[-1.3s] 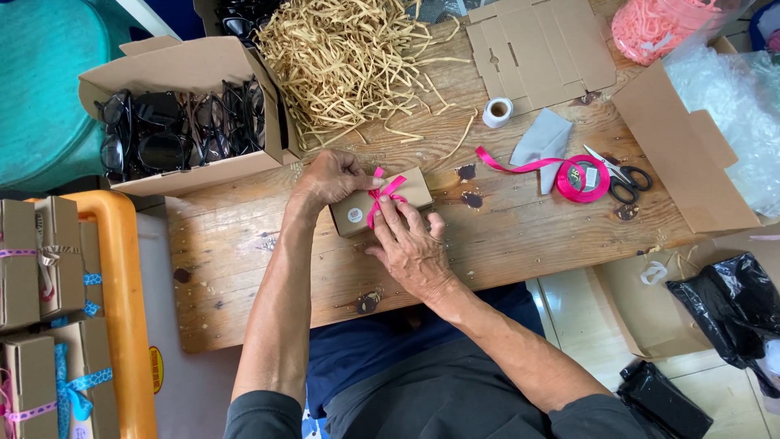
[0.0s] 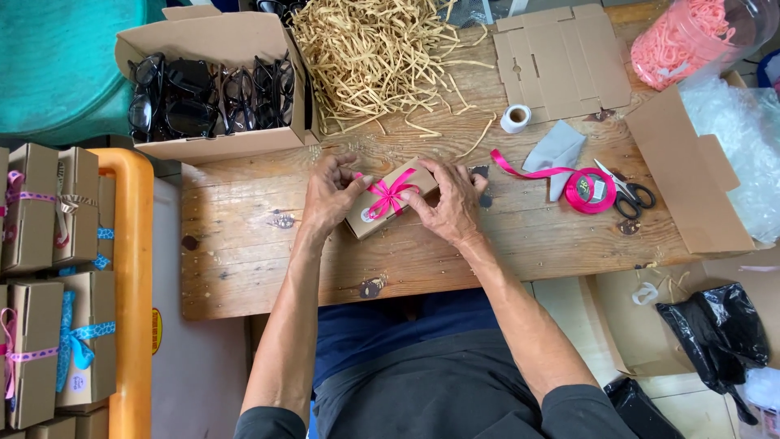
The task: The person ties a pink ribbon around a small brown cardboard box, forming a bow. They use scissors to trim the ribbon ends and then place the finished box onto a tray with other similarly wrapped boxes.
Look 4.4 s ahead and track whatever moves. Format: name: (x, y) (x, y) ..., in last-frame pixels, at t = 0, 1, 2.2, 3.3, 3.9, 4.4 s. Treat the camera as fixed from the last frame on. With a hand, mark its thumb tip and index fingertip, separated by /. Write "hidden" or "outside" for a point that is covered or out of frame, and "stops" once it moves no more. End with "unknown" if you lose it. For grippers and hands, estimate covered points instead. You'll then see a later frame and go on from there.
small brown cardboard box with pink bow: (390, 198) (385, 201) (374, 201) outside outside outside
left hand: (370, 180)/(356, 157) (373, 243)/(332, 184) (346, 257)/(320, 242) (253, 260)/(230, 248) (266, 248)/(249, 250) (262, 249)/(248, 251)
right hand: (399, 195)/(418, 162) (430, 176)/(426, 165) (427, 181)/(425, 168) outside outside outside

